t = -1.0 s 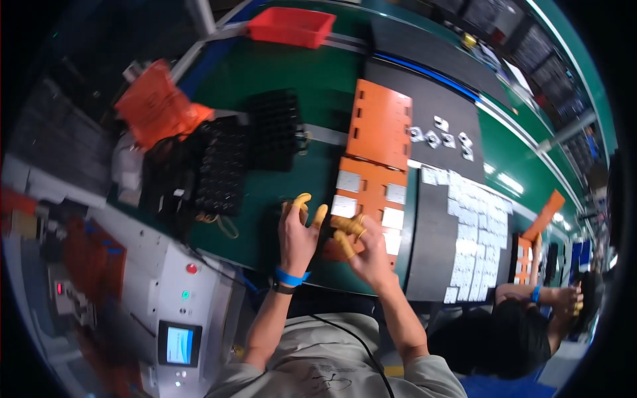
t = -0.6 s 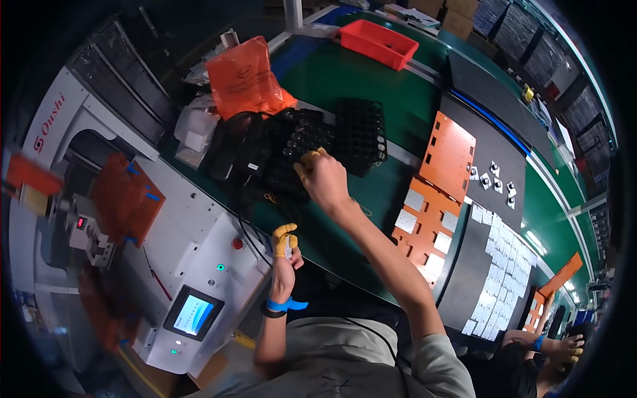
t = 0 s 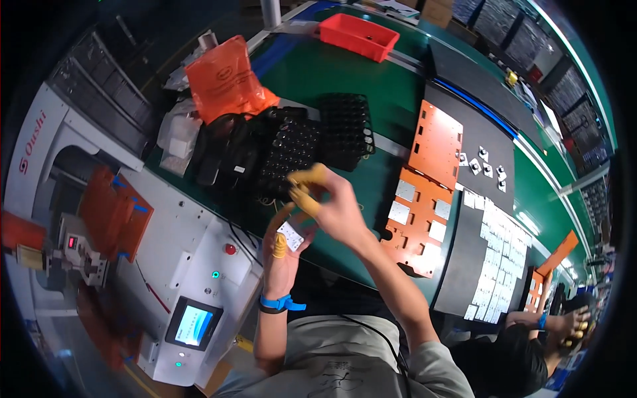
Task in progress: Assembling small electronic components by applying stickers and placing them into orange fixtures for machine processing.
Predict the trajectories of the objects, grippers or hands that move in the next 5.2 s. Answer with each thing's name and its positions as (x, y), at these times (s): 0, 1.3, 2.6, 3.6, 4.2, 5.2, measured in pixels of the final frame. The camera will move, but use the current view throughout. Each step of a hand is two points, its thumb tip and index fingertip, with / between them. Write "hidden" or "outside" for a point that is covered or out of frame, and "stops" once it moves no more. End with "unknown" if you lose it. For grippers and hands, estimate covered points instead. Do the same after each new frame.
small white square circuit board: (290, 237) (334, 253) (347, 262) (369, 267) (373, 270) (353, 252)
small black round lens: hidden (341, 247) (355, 263) (376, 269) (381, 268) (352, 245)
left hand: (276, 232)/(287, 209) (352, 271)/(326, 231) (366, 279)/(340, 241) (384, 283)/(366, 256) (386, 280)/(371, 246) (336, 241)/(358, 235)
right hand: (294, 194)/(290, 180) (350, 259)/(350, 238) (359, 275)/(359, 253) (381, 279)/(375, 257) (385, 279)/(383, 257) (362, 268)/(368, 241)

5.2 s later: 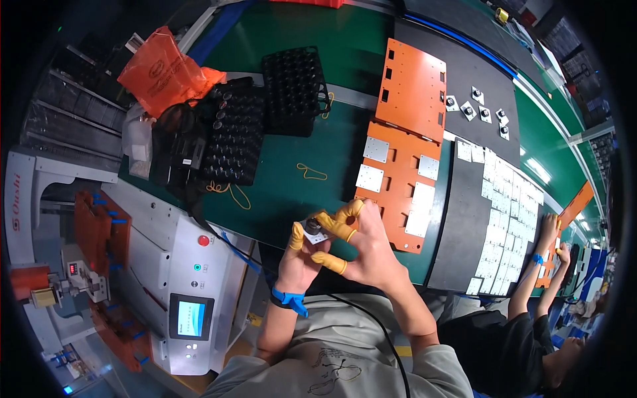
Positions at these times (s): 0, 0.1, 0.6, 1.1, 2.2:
small white square circuit board: (315, 234) (322, 237) (346, 244) (364, 210) hidden
small black round lens: (313, 226) (321, 229) (344, 239) hidden hidden
orange hinged fixture lid: (412, 90) (412, 90) (412, 90) (412, 90) (396, 191)
left hand: (289, 225)/(321, 212) (296, 223)/(330, 213) (346, 245)/(345, 224) (359, 207)/(348, 208) (358, 238)/(347, 215)
right hand: (320, 256)/(323, 222) (328, 245)/(333, 218) (360, 247)/(356, 229) (394, 246)/(406, 222) (427, 214)/(430, 193)

